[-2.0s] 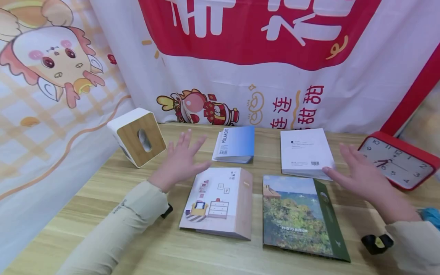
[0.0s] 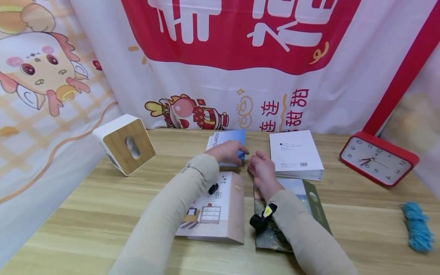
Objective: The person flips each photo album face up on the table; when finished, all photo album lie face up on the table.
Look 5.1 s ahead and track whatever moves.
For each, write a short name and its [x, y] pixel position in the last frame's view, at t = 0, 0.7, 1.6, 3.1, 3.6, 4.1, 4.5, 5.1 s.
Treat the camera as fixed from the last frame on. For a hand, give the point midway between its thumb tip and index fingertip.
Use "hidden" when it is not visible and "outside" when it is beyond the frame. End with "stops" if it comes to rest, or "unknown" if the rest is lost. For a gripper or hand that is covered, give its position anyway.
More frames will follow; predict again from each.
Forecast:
blue Polaroid photo album: [226, 147] [228, 144] [237, 140] [234, 140] [230, 141] [229, 140] [226, 140] [223, 141]
left hand: [242, 159] [243, 151] [242, 138] [232, 138] [234, 142] [231, 144] [227, 140] [215, 139]
right hand: [250, 155] [248, 155] [245, 142] [235, 144] [229, 153] [227, 155] [229, 153] [229, 149]

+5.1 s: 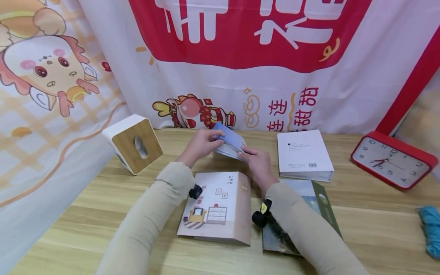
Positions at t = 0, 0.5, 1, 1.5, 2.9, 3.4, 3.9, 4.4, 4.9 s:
blue Polaroid photo album: [230, 141] [229, 146] [228, 149] stops
left hand: [221, 139] [212, 150] [210, 156] [212, 157] [288, 147] [316, 156] [324, 168] [321, 168] [320, 169]
right hand: [236, 149] [234, 153] [235, 162] [237, 162] [330, 148] [333, 161] [325, 170] stops

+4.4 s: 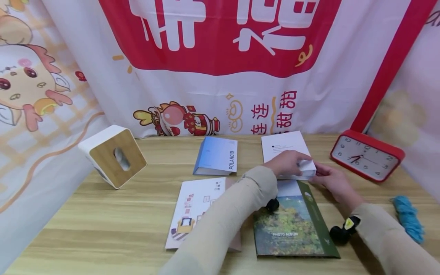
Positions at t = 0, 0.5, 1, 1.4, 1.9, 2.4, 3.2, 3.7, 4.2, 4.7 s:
white photo album: [287, 154] [287, 155] [289, 154] [288, 151] [286, 148] [282, 144] [274, 143] [271, 143] stops
left hand: [303, 168] [302, 169] [306, 164] [300, 154] [293, 145] [277, 146] [265, 145] [261, 145] [261, 139] [273, 144]
right hand: [306, 169] [307, 169] [312, 164] [310, 155] [308, 144] [291, 143] [277, 141] [274, 141] [271, 144] [269, 149]

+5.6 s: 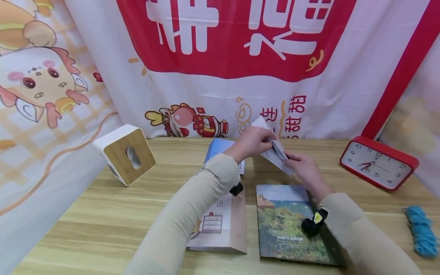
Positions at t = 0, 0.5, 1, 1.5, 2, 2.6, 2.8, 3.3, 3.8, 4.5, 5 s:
white photo album: [272, 147] [281, 151] [282, 156] stops
pink illustrated photo album: [214, 216] [214, 216] [214, 216] [214, 216] [214, 216] [214, 216] [214, 216] [214, 216] [212, 216] [214, 211] [218, 204]
left hand: [271, 142] [265, 152] [265, 164] [264, 168] [260, 162] [238, 166] [232, 185] [227, 226] [228, 235] [230, 232] [227, 220]
right hand: [280, 155] [287, 155] [288, 168] [287, 173] [289, 165] [274, 175] [262, 189] [240, 217] [233, 227] [234, 227] [236, 215]

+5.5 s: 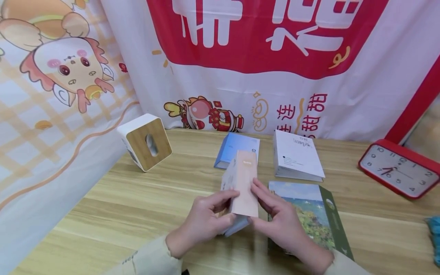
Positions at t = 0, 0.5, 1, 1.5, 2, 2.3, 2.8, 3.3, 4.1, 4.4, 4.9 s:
pink illustrated photo album: [239, 192] [232, 190] [229, 189] [231, 189] [231, 189] [225, 188] [226, 189] [222, 196] [224, 197] [222, 197] [221, 199]
left hand: [233, 204] [217, 199] [222, 203] [237, 204] [235, 204] [226, 201] [210, 197] [193, 207] [193, 211] [192, 208] [191, 208]
right hand: [248, 201] [233, 196] [231, 196] [234, 200] [232, 209] [234, 211] [233, 210] [223, 219] [220, 224] [222, 224] [257, 205]

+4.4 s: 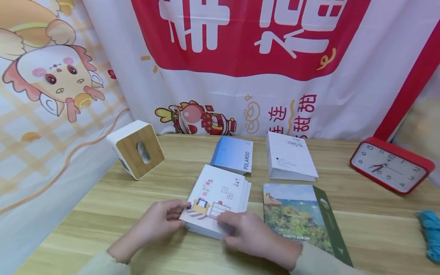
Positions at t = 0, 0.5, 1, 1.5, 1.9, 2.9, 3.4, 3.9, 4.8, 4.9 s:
green landscape photo album: [303, 224] [303, 224] [303, 224] [303, 224] [303, 224] [302, 222] [301, 219] [302, 217] [302, 205] [302, 203]
left hand: [186, 214] [185, 214] [193, 192] [265, 207] [314, 227] [326, 246] [321, 249] [323, 242] [323, 211] [321, 206]
right hand: [217, 229] [251, 208] [309, 199] [335, 213] [339, 224] [327, 242] [331, 245] [334, 238] [336, 206] [334, 201]

